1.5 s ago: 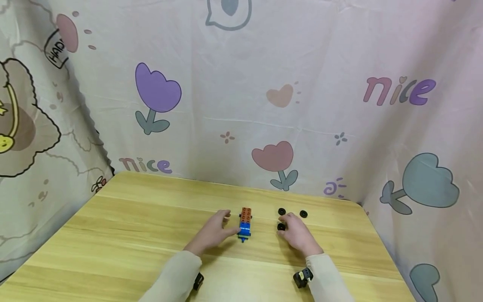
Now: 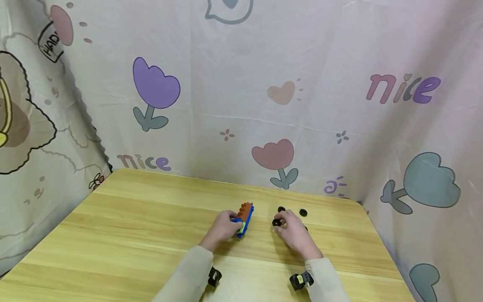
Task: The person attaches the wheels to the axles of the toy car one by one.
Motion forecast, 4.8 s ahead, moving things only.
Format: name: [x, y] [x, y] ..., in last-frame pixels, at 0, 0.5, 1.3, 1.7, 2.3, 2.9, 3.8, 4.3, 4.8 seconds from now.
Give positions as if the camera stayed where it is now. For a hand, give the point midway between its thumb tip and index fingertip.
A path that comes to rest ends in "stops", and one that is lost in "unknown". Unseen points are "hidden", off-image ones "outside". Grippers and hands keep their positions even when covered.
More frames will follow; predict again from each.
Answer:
black toy wheel: [276, 222] [273, 220] [258, 224] [254, 228] [252, 228] stops
right hand: [270, 225] [267, 222] [252, 229] [247, 232] [245, 233] [250, 227] [248, 229] stops

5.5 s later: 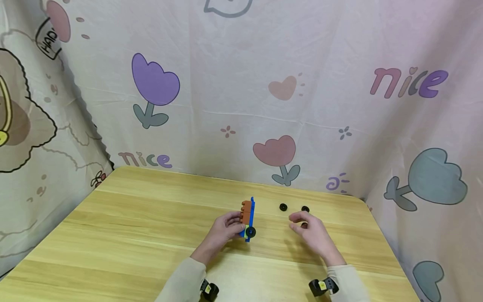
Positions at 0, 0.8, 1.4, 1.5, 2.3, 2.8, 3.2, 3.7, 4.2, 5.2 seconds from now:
blue and orange toy car: [248, 219] [247, 221] [249, 224] [248, 224] [248, 225] [250, 227] stops
black toy wheel: [251, 232] [250, 235] [252, 237] [251, 237] [251, 239] [251, 240] stops
black toy wheel: [305, 226] [305, 226] [305, 226] [304, 225] [294, 221] [286, 220] [281, 219] [272, 217] [268, 218] [260, 218]
right hand: [286, 224] [301, 226] [301, 228] [300, 228] [289, 223] [281, 222] [275, 222] [267, 221] [262, 222] [253, 220]

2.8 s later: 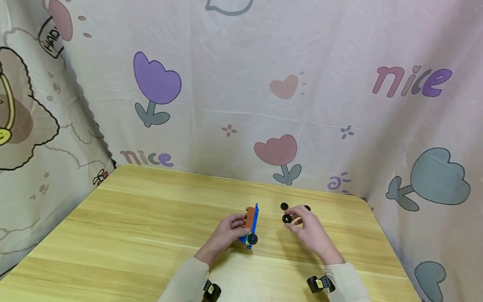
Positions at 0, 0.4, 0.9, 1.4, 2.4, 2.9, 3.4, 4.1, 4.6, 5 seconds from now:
black toy wheel: [287, 219] [281, 218] [273, 216] [268, 217] [260, 217] [259, 218] stops
right hand: [281, 222] [276, 221] [268, 220] [263, 221] [253, 219] [252, 220] [251, 223] [252, 218] stops

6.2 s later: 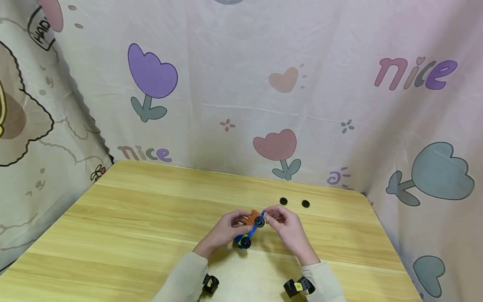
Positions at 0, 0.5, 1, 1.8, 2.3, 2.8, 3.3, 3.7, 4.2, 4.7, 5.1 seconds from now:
blue and orange toy car: [251, 229] [251, 229] [251, 228] [253, 222] [253, 222] [254, 218] [253, 217] [253, 217] [248, 218] stops
black toy wheel: [245, 242] [242, 243] [239, 241] [241, 234] [241, 234] hidden hidden hidden hidden hidden [251, 207]
black toy wheel: [260, 221] [263, 230] [262, 234] [263, 232] [262, 233] [262, 229] [260, 228] hidden hidden hidden hidden
left hand: [248, 223] [249, 227] [249, 227] [243, 223] [242, 224] [241, 218] [239, 215] [238, 212] stops
right hand: [260, 216] [261, 218] [258, 224] [262, 224] [263, 225] [263, 223] [261, 224] [260, 226] [254, 231] [251, 231] [249, 232]

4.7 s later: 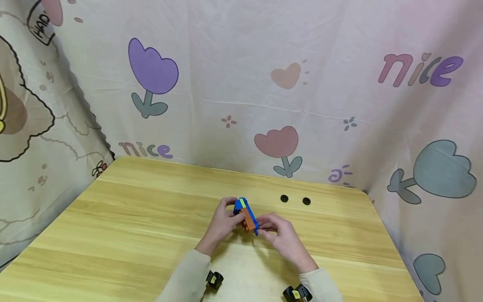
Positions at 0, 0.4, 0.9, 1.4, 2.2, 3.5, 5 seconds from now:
black toy wheel: [285, 198] [285, 198] [285, 198] [285, 198] [285, 198] [285, 199] [270, 209]
left hand: [236, 207] [239, 206] [241, 207] [241, 209] [243, 210] [247, 211] [249, 211]
right hand: [252, 228] [250, 230] [248, 231] [261, 226] [282, 202] [280, 200] [264, 212]

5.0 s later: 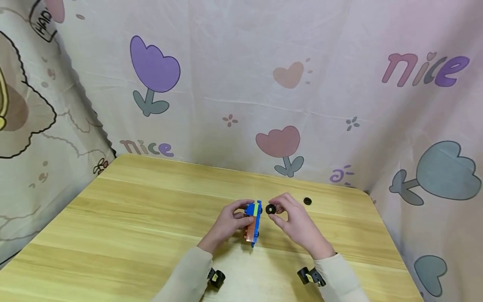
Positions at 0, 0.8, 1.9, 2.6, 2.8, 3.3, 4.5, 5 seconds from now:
black toy wheel: [271, 209] [262, 214] [258, 214] [258, 214] [258, 213] [257, 213] [259, 209] [256, 207]
right hand: [265, 212] [256, 217] [252, 217] [255, 213] [255, 213] [255, 213] [257, 210] [271, 206]

